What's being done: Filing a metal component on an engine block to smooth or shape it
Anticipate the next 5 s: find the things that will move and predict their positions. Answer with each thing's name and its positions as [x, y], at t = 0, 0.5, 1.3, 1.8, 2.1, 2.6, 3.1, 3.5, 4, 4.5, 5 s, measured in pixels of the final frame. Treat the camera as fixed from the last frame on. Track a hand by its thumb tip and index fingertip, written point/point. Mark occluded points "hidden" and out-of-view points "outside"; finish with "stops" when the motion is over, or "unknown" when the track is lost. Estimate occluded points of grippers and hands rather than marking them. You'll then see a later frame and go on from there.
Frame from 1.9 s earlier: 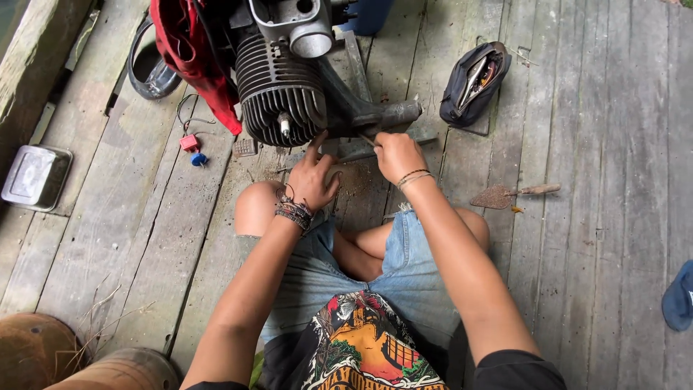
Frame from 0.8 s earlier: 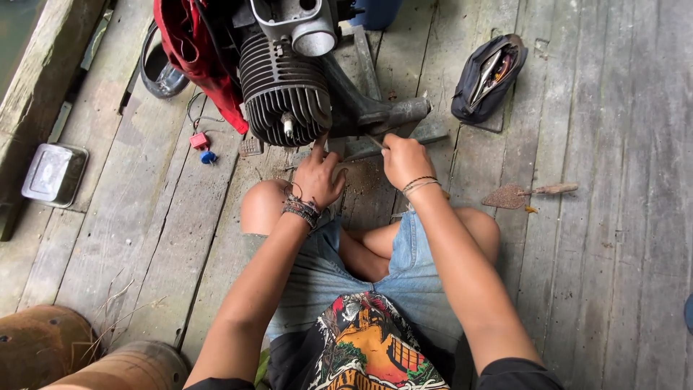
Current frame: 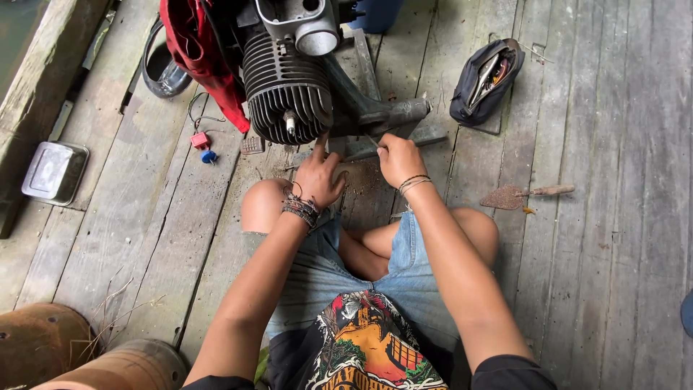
right hand: [382, 150]/[380, 148] [385, 157]/[381, 155] [391, 153]/[388, 151] [383, 146]/[382, 145] [382, 143]/[380, 142] [384, 143]/[384, 144] [378, 142]/[379, 145] [374, 149]/[375, 151] [382, 159]/[383, 161] [389, 156]/[389, 156] [370, 157]/[369, 160]

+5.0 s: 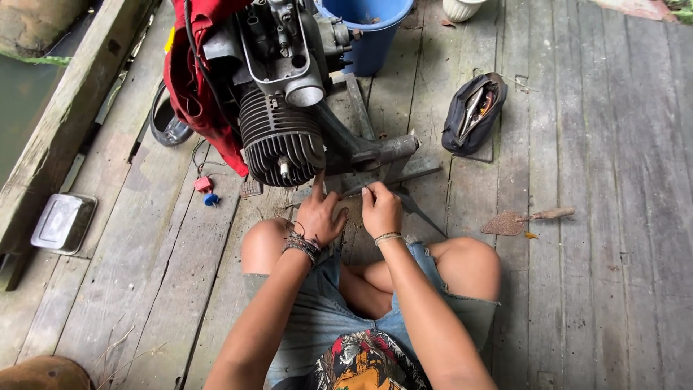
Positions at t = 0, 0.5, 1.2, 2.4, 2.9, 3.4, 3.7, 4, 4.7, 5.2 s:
metal file with orange handle: [365, 187] [372, 184] [369, 191] [377, 180] [371, 184] [371, 177] [384, 181] [375, 194] [386, 187] [385, 188]
right hand: [366, 190]/[365, 193] [373, 189]/[372, 190] [370, 194]/[371, 195] [385, 184]/[385, 186] [376, 189]/[376, 189] [373, 182]/[373, 182] [389, 188]/[389, 190] [378, 199]/[377, 200] [391, 195]/[390, 194] [389, 196]/[388, 195]

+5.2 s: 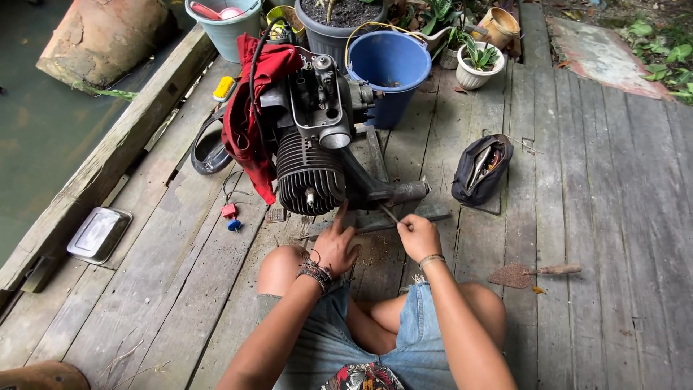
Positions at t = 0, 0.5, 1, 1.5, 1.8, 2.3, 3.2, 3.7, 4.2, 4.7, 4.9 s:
metal file with orange handle: [396, 220] [401, 220] [396, 217] [393, 225] [390, 219] [391, 216] [390, 224] [389, 224] [384, 217] stops
right hand: [400, 228]/[399, 227] [408, 227]/[406, 226] [402, 225]/[401, 223] [393, 227]/[391, 228] [389, 224]/[387, 225] [393, 222]/[391, 224] [393, 230]/[390, 231] [389, 227]/[386, 228] [382, 222]/[380, 223] stops

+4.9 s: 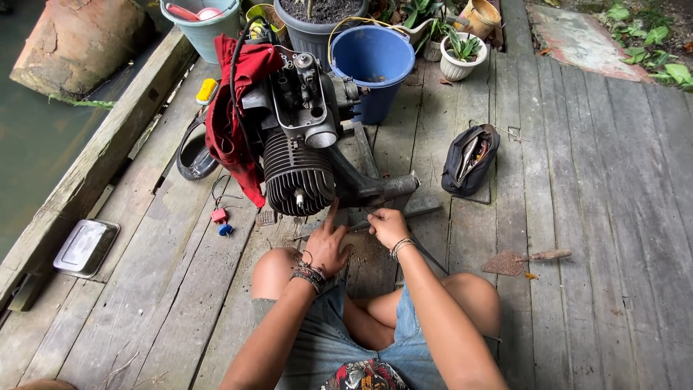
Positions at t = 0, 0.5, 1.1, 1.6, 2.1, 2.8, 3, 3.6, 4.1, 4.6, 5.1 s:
metal file with orange handle: [371, 214] [378, 218] [377, 224] [381, 222] [385, 223] [388, 229] [387, 216] [392, 207] [384, 221] stops
right hand: [372, 215]/[368, 219] [376, 222]/[374, 225] [378, 226]/[375, 227] [381, 228]/[379, 229] [391, 230]/[389, 230] [393, 237]/[392, 236] [390, 223]/[390, 223] [400, 210]/[399, 209] [390, 227]/[388, 226] stops

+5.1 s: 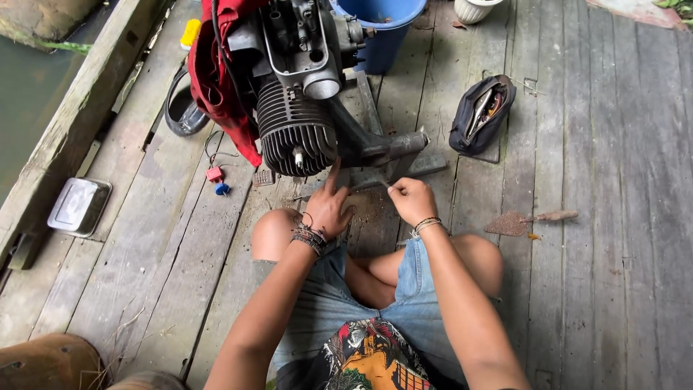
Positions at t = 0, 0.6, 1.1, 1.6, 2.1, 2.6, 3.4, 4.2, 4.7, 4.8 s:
metal file with orange handle: [388, 186] [381, 175] [385, 174] [393, 173] [396, 170] [395, 169] [387, 177] [389, 171] [396, 176] [390, 176]
right hand: [393, 192]/[392, 192] [387, 179]/[385, 178] [390, 179]/[390, 176] [399, 179]/[398, 179] [402, 175]/[405, 175] [406, 175]/[407, 177] [377, 172]/[379, 176] [395, 178]/[396, 177] [402, 184]/[401, 182] [395, 183]/[394, 182]

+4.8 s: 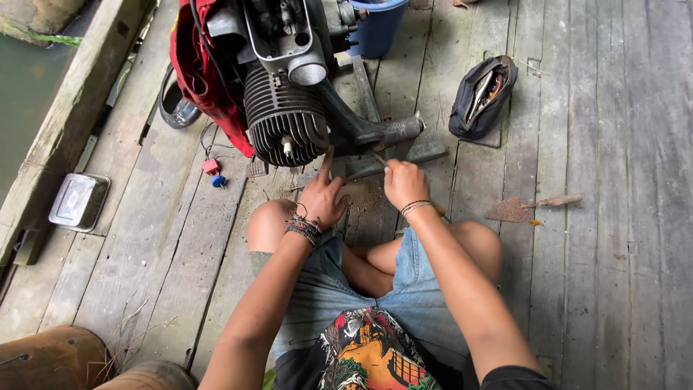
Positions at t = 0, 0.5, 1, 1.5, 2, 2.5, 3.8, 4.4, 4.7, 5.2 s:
metal file with orange handle: [384, 164] [387, 164] [390, 164] [378, 176] [366, 163] [386, 163] [385, 180] [391, 169] [381, 178] [392, 171]
right hand: [389, 171]/[389, 170] [392, 170]/[390, 167] [394, 172]/[391, 170] [380, 183]/[379, 180] [367, 167]/[366, 167] [387, 170]/[384, 167] [386, 187]/[385, 186] [393, 176]/[390, 174] [383, 186]/[378, 185] [393, 174]/[386, 176]

